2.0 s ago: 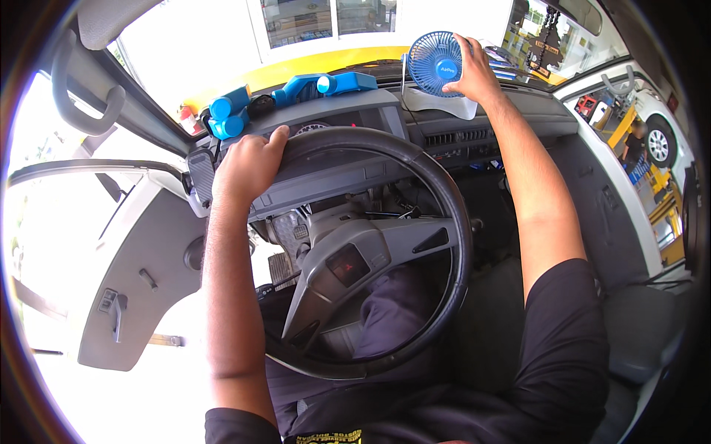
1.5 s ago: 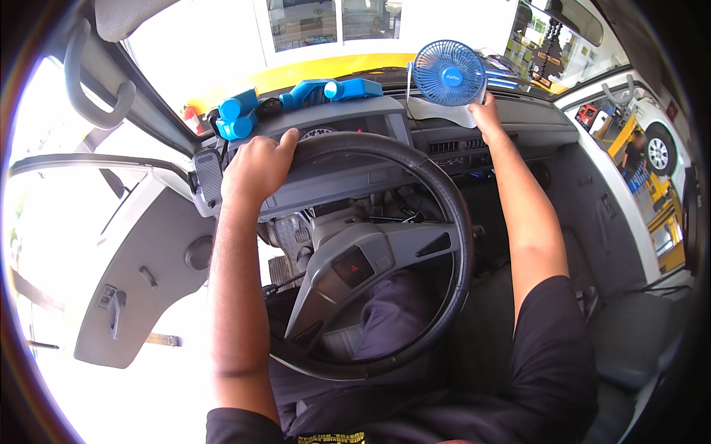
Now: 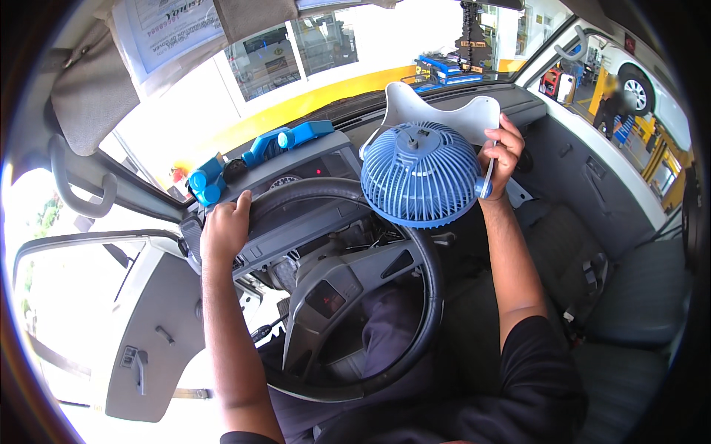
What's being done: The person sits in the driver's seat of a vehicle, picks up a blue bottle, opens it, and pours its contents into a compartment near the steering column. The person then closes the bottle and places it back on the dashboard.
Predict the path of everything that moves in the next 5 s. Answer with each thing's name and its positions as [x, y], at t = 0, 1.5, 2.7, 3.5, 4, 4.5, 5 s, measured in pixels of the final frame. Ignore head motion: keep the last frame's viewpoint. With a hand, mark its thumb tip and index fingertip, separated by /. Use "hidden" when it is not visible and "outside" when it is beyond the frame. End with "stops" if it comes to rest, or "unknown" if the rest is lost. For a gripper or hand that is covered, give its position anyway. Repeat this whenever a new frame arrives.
blue desk fan with white base: [424, 161] [393, 95] [384, 98] stops
left hand: [244, 194]/[243, 221] [247, 194]/[244, 219] [251, 192]/[249, 214] [254, 184]/[255, 218] [262, 178]/[263, 212] [258, 179]/[265, 188] [262, 177]/[261, 207]
right hand: [479, 143]/[489, 149] [423, 110]/[426, 105] [341, 148]/[341, 138] [305, 176]/[324, 183] [333, 166]/[340, 183] [325, 171]/[333, 186] [327, 171]/[338, 183]

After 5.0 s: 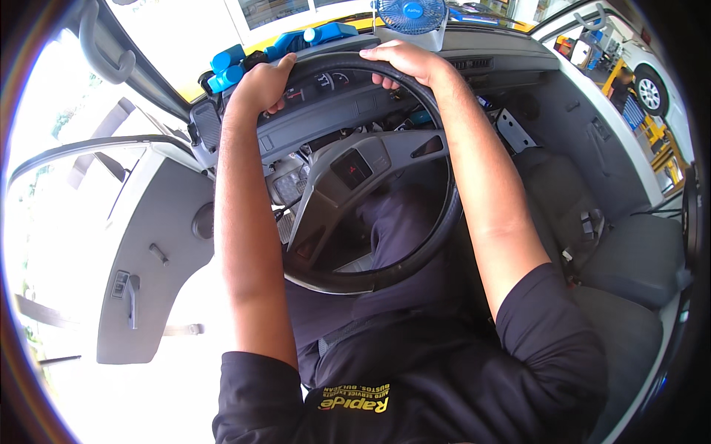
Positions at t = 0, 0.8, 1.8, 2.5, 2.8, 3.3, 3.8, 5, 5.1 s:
left hand: [293, 55]/[284, 90] [278, 65]/[280, 81] [277, 65]/[270, 99] [282, 65]/[275, 102] [284, 63]/[277, 103] [287, 60]/[282, 101] [286, 65]/[285, 85] [316, 50]/[301, 78] [323, 48]/[305, 68]
right hand: [359, 54]/[366, 70] [346, 55]/[353, 69] [344, 53]/[364, 70] [346, 51]/[365, 67] [347, 50]/[365, 65] [351, 47]/[371, 62] [351, 47]/[371, 61] [380, 53]/[394, 69] [390, 56]/[403, 73]

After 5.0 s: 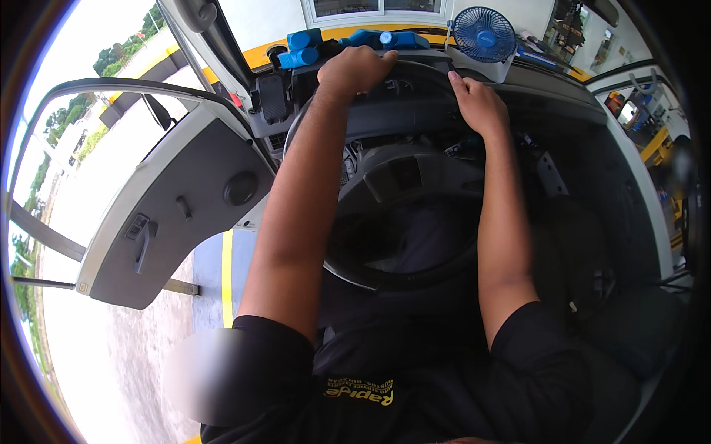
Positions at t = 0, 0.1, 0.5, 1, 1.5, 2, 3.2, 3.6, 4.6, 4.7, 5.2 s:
black steering wheel: [404, 174] [403, 175] [407, 175] [413, 177] [400, 176] [400, 176] [400, 176] [400, 176] [400, 176] [413, 175] [447, 181]
left hand: [392, 55]/[371, 77] [400, 55]/[377, 68] [397, 54]/[376, 68] [385, 71]/[364, 59] [352, 335]/[350, 315] [379, 319]/[380, 312] [376, 307]/[387, 304] [386, 312]/[391, 305] [366, 283]/[361, 280] [371, 294]/[370, 292] [332, 187]/[332, 189]
right hand: [451, 73]/[459, 90] [459, 78]/[465, 96] [456, 74]/[463, 91] [454, 65]/[460, 85] [384, 308]/[383, 302] [386, 329]/[389, 317] [416, 335]/[408, 321] [420, 331]/[418, 322] [378, 55]/[382, 54] [377, 49]/[388, 56] [410, 46]/[424, 59]

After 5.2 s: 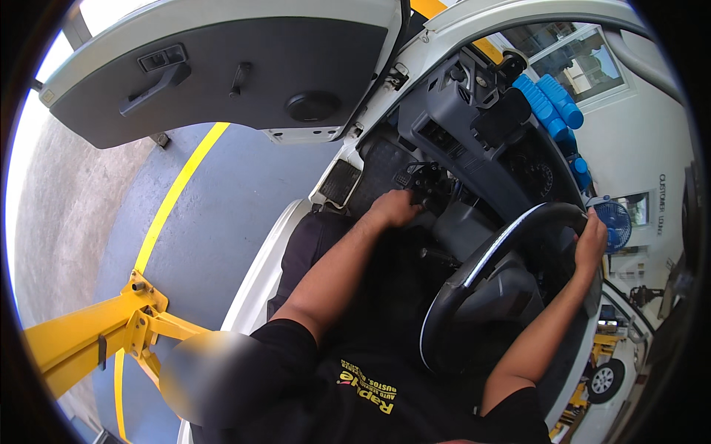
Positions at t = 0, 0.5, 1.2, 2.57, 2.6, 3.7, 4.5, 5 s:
black steering wheel: [512, 302] [518, 315] [508, 300] stops
left hand: [422, 209]/[414, 205] [410, 202]/[401, 197] [455, 77]/[449, 65] [440, 78]/[437, 75] [440, 78]/[437, 74] [440, 72]/[441, 67] [448, 75]/[440, 67] [454, 51]/[447, 47]
right hand: [595, 207]/[583, 213] [596, 214]/[589, 220] [588, 204]/[580, 217] [584, 200]/[574, 217] stops

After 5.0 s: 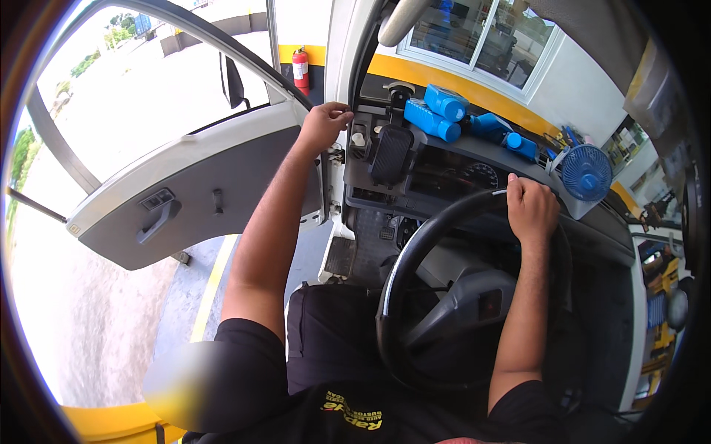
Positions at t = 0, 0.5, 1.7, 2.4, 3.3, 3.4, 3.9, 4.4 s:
blue DOT 3 brake fluid bottle: [444, 101] [444, 101] [441, 99] [486, 97] [538, 189] [497, 218] [431, 259] [430, 256]
blue bottle cap: [457, 111] [457, 111] hidden [528, 116] [580, 221] [555, 247] [484, 254] [469, 256]
left hand: [352, 116]/[349, 114] [383, 119]/[378, 105] [320, 328]/[291, 300] [291, 303]/[308, 303] [300, 248]/[296, 240] [340, 259]/[330, 216] [437, 302]/[435, 216] [438, 281]/[418, 212]
right hand: [513, 172]/[517, 192] [512, 174]/[516, 193] [445, 111]/[461, 85] [514, 117]/[520, 94] [569, 227]/[580, 192] [534, 259]/[550, 216] [532, 250]/[515, 179] [484, 162]/[491, 161]

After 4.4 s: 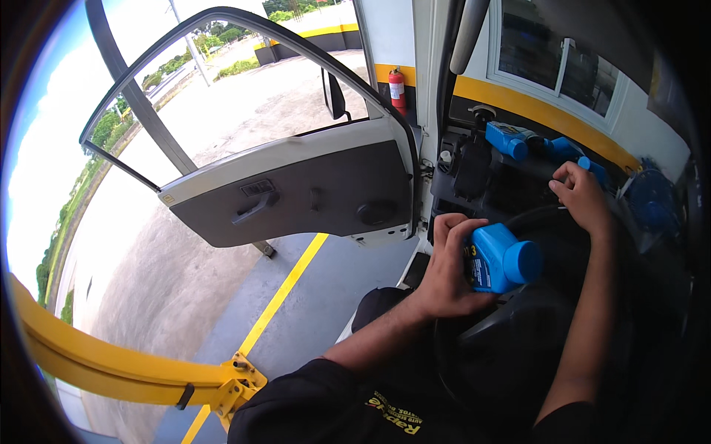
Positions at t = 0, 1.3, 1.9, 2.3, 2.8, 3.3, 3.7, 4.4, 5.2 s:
blue DOT 3 brake fluid bottle: [491, 259] [487, 304] [437, 310] [415, 322] [406, 310] [409, 329] [393, 333] [408, 280] [434, 283]
blue bottle cap: [524, 262] [495, 305] [487, 300] [494, 312] [501, 326] [550, 300] [585, 276] [602, 179] [582, 198]
left hand: [496, 285]/[482, 214] [453, 362]/[497, 281] [440, 347]/[466, 268] [432, 347]/[456, 279] [423, 340]/[453, 288] [405, 360]/[454, 306] [381, 366]/[437, 326] [431, 312]/[431, 246] [451, 313]/[423, 257]
right hand: [552, 182]/[559, 182] [479, 320]/[507, 279] [463, 345]/[476, 294] [473, 330]/[479, 314] [484, 325]/[478, 315] [488, 356]/[480, 347] [558, 295]/[576, 261] [597, 186]/[603, 173] [427, 316]/[469, 267]

